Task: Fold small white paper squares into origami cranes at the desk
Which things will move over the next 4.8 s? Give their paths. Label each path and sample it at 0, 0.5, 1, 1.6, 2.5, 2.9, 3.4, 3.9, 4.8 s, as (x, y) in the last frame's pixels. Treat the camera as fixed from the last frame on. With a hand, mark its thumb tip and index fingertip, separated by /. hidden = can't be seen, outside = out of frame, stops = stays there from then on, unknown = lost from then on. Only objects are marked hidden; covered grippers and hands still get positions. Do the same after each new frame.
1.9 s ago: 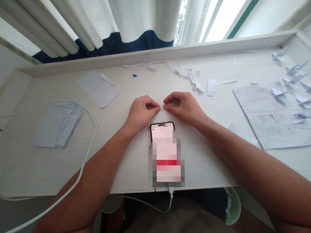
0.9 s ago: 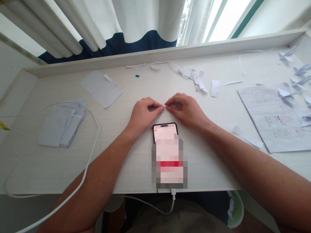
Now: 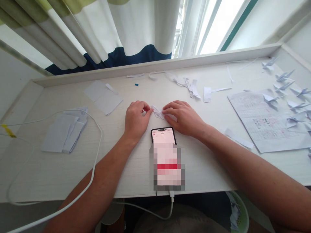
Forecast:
left hand: (151, 109)/(149, 112) (160, 115)/(162, 115) (160, 116)/(163, 115) (161, 118)/(163, 118) (158, 114)/(160, 118) (158, 114)/(161, 116) (157, 113)/(159, 113) (156, 113)/(161, 105) (161, 112)/(157, 109)
right hand: (166, 115)/(161, 116) (169, 116)/(162, 116) (169, 116)/(163, 117) (165, 116)/(163, 119) (164, 112)/(162, 115) (165, 112)/(163, 115) (166, 112)/(163, 115) (164, 112)/(160, 113) (165, 112)/(163, 102)

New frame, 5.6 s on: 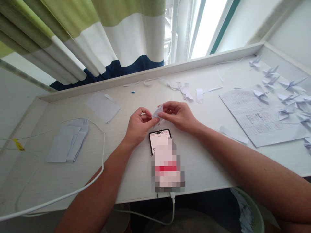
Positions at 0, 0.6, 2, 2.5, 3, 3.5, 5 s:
left hand: (163, 118)/(150, 116) (155, 115)/(155, 115) (159, 119)/(158, 120) (157, 115)/(156, 117) (158, 116)/(156, 117) (158, 120)/(159, 122) (155, 119)/(155, 113)
right hand: (157, 114)/(158, 111) (159, 114)/(159, 113) (160, 115)/(156, 116) (157, 119)/(156, 116) (158, 117)/(156, 116) (161, 117)/(160, 121) (159, 117)/(156, 113)

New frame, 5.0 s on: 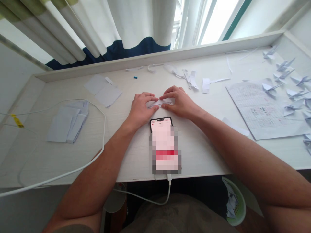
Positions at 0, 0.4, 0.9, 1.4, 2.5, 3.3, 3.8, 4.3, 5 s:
small white folded paper crane: (160, 102) (161, 104) (160, 107) (159, 106) (159, 105) (159, 105) (159, 105) (160, 104) (161, 96)
left hand: (157, 107)/(158, 100) (152, 100)/(154, 102) (161, 110)/(162, 108) (158, 109)/(160, 112) (156, 106)/(158, 107) (157, 106)/(158, 108) (159, 107)/(158, 106) (159, 106)/(157, 102) (162, 99)/(155, 92)
right hand: (161, 105)/(159, 100) (166, 105)/(160, 105) (164, 108)/(159, 111) (161, 108)/(160, 111) (162, 104)/(160, 107) (162, 104)/(160, 107) (162, 105)/(160, 107) (163, 104)/(159, 102) (162, 97)/(165, 86)

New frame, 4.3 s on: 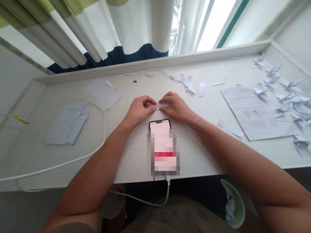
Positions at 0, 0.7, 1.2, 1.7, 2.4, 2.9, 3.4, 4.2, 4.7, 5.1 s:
small white folded paper crane: (158, 106) (160, 99) (160, 103) (160, 105) (157, 100) (158, 97) stops
left hand: (157, 109)/(156, 105) (161, 102)/(154, 95) (162, 103)/(157, 101) (166, 105)/(161, 109) (162, 99)/(150, 103) (162, 100)/(154, 100) (161, 102)/(158, 99) (161, 101)/(159, 99) stops
right hand: (161, 107)/(157, 105) (161, 100)/(163, 89) (162, 103)/(162, 90) (161, 103)/(161, 91) (159, 100)/(159, 103) (160, 101)/(159, 102) (161, 99)/(161, 100) (158, 98)/(158, 99) stops

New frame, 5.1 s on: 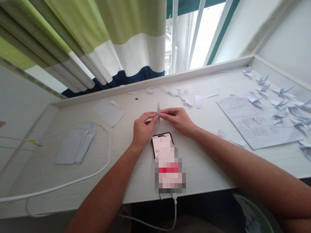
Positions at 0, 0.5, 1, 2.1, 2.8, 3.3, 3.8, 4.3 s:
left hand: (159, 115)/(160, 114) (159, 114)/(158, 113) (160, 115)/(157, 114) (163, 117)/(159, 117) (163, 117)/(152, 114) (161, 116)/(157, 116) (158, 117)/(157, 116) (164, 119)/(154, 116)
right hand: (158, 114)/(158, 115) (159, 114)/(157, 113) (158, 113)/(160, 113) (157, 118)/(161, 113) (156, 120)/(159, 117) (158, 117)/(158, 117) (159, 116)/(160, 118) (159, 117)/(163, 112)

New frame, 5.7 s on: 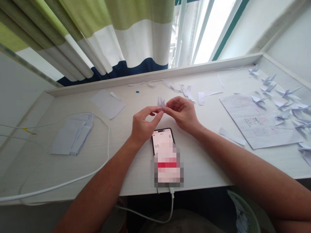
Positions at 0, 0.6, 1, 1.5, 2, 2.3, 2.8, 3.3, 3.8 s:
left hand: (162, 112)/(162, 109) (161, 110)/(159, 106) (161, 108)/(158, 111) (161, 108)/(157, 110) (163, 109)/(154, 106) (162, 108)/(157, 106) (162, 108)/(155, 111) (163, 111)/(162, 107) (163, 111)/(163, 108)
right hand: (162, 109)/(167, 106) (161, 112)/(160, 110) (162, 113)/(160, 113) (160, 113)/(161, 113) (158, 112)/(163, 112) (160, 112)/(165, 109) (159, 111)/(161, 113) (160, 109)/(163, 109) (161, 109)/(164, 108)

